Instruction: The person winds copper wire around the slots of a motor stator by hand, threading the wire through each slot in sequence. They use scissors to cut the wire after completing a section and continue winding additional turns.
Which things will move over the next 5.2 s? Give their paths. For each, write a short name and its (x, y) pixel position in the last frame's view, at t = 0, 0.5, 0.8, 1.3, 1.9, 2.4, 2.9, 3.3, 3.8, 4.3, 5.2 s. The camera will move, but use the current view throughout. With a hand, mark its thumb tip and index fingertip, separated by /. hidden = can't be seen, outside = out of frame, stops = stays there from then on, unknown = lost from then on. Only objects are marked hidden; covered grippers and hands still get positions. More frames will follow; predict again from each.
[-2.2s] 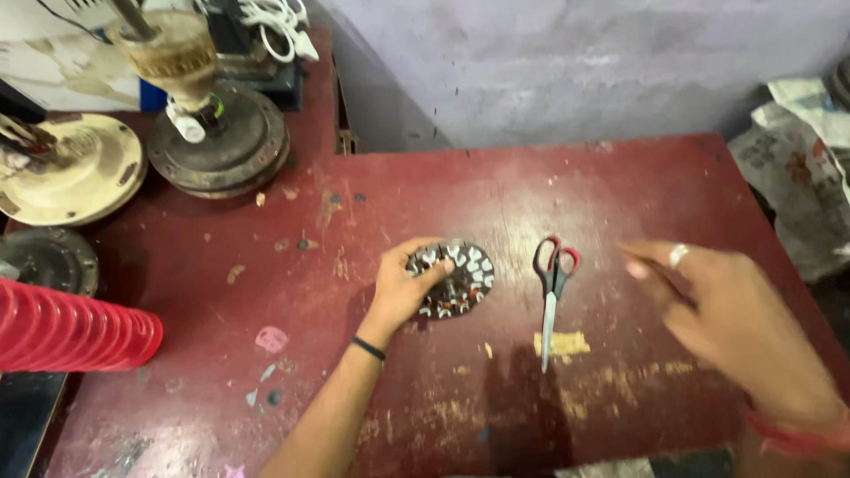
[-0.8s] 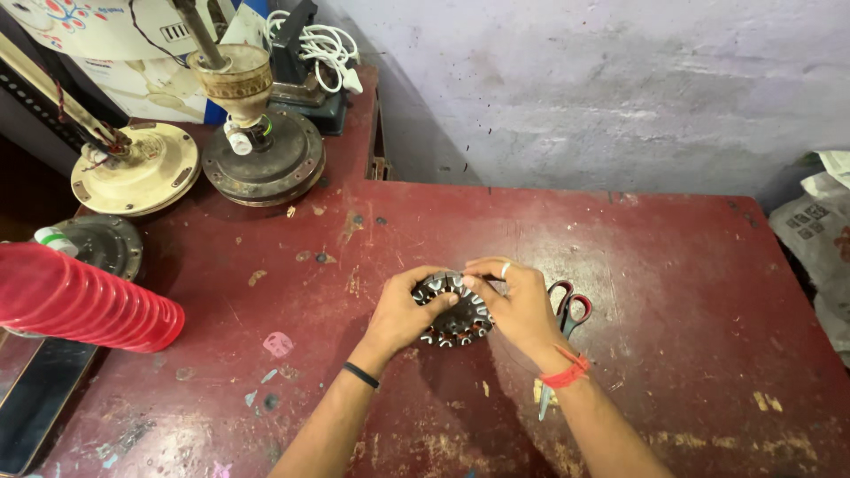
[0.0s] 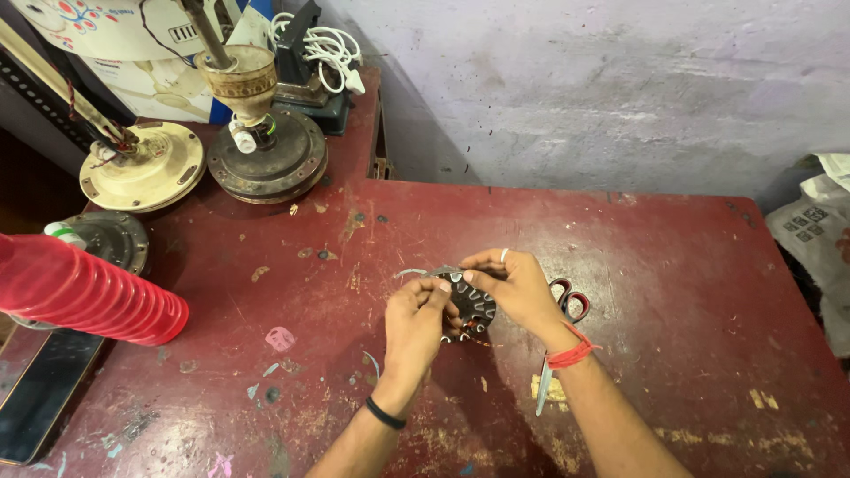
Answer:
thin copper wire strand: hidden hidden hidden hidden (449, 337) (444, 350) (445, 355) (442, 363) (439, 372) (422, 369) (390, 362)
left hand: (446, 289)/(450, 290) (444, 281)/(438, 280) (452, 289)/(445, 284) (454, 317)/(448, 306) (443, 347)/(451, 340) (439, 372)/(450, 367) (454, 317)/(439, 319) (449, 319)/(453, 313) (430, 415)/(444, 416) (440, 302)/(424, 298) (350, 407)/(370, 397)
right hand: (470, 278)/(466, 267) (465, 293)/(463, 267) (469, 295)/(460, 273) (460, 302)/(455, 287) (460, 302)/(457, 284) (456, 295)/(455, 290) (457, 293)/(456, 291) (459, 294)/(458, 290) (459, 294)/(457, 289) (459, 286)/(462, 284) (465, 288)/(466, 285)

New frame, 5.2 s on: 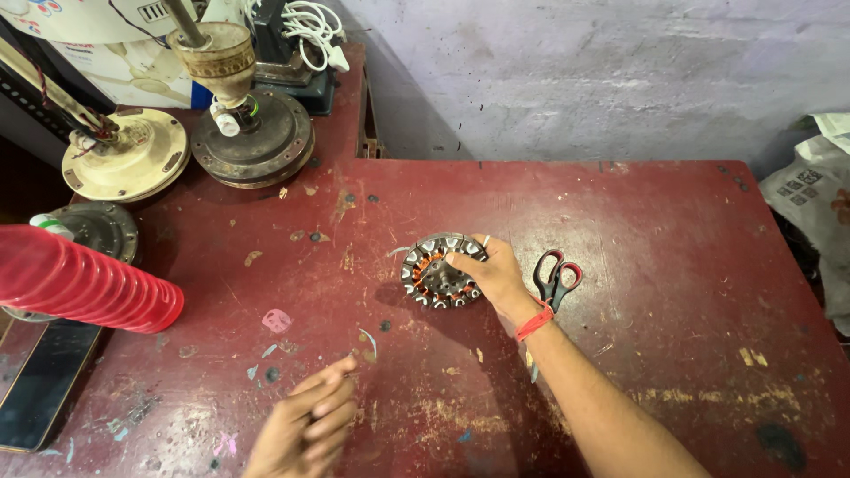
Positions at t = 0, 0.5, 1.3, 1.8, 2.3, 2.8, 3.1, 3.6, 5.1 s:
thin copper wire strand: (377, 333) (312, 363) hidden hidden hidden hidden hidden hidden (429, 322)
left hand: (339, 378)/(359, 368) (181, 435)/(189, 424) (417, 281)/(417, 281) (415, 243)/(418, 243) (427, 226)/(419, 227) (425, 246)/(425, 251) (429, 247)/(429, 256) (432, 276)/(433, 280) (405, 390)/(396, 390)
right hand: (450, 258)/(452, 255) (449, 255)/(450, 253) (440, 264)/(434, 233) (435, 265)/(432, 251) (443, 257)/(444, 231) (444, 258)/(439, 230) (446, 256)/(438, 237) (442, 260)/(439, 251) (440, 257)/(439, 254)

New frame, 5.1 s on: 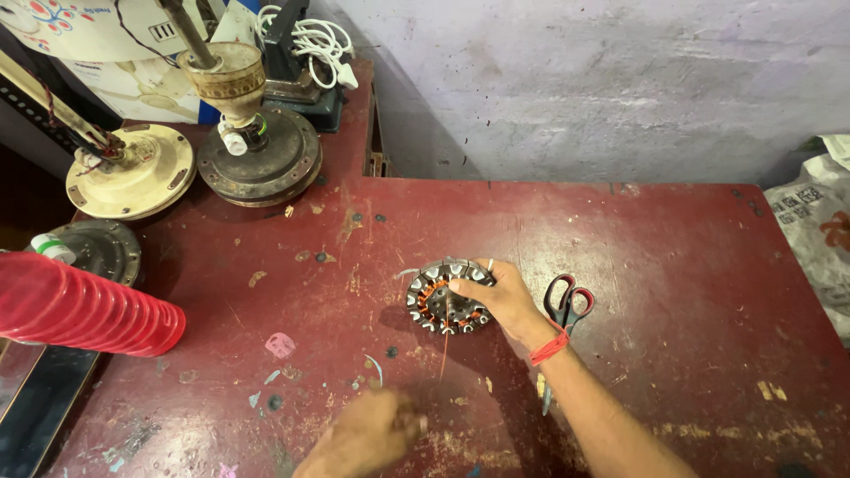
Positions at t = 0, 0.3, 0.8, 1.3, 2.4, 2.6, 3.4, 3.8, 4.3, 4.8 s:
left hand: (418, 425)/(408, 424) (428, 296)/(412, 250) (444, 284)/(441, 262) (448, 285)/(441, 262) (456, 285)/(449, 255) (458, 295)/(420, 249) (465, 386)/(466, 398) (449, 322)/(445, 347) (438, 256)/(446, 287) (440, 260)/(445, 292)
right hand: (455, 285)/(453, 281) (455, 283)/(453, 265) (451, 284)/(452, 274) (461, 285)/(459, 273) (463, 286)/(464, 274) (463, 286)/(470, 258) (457, 310)/(449, 293) (456, 314)/(455, 298) (464, 303)/(479, 259) (460, 295)/(460, 251)

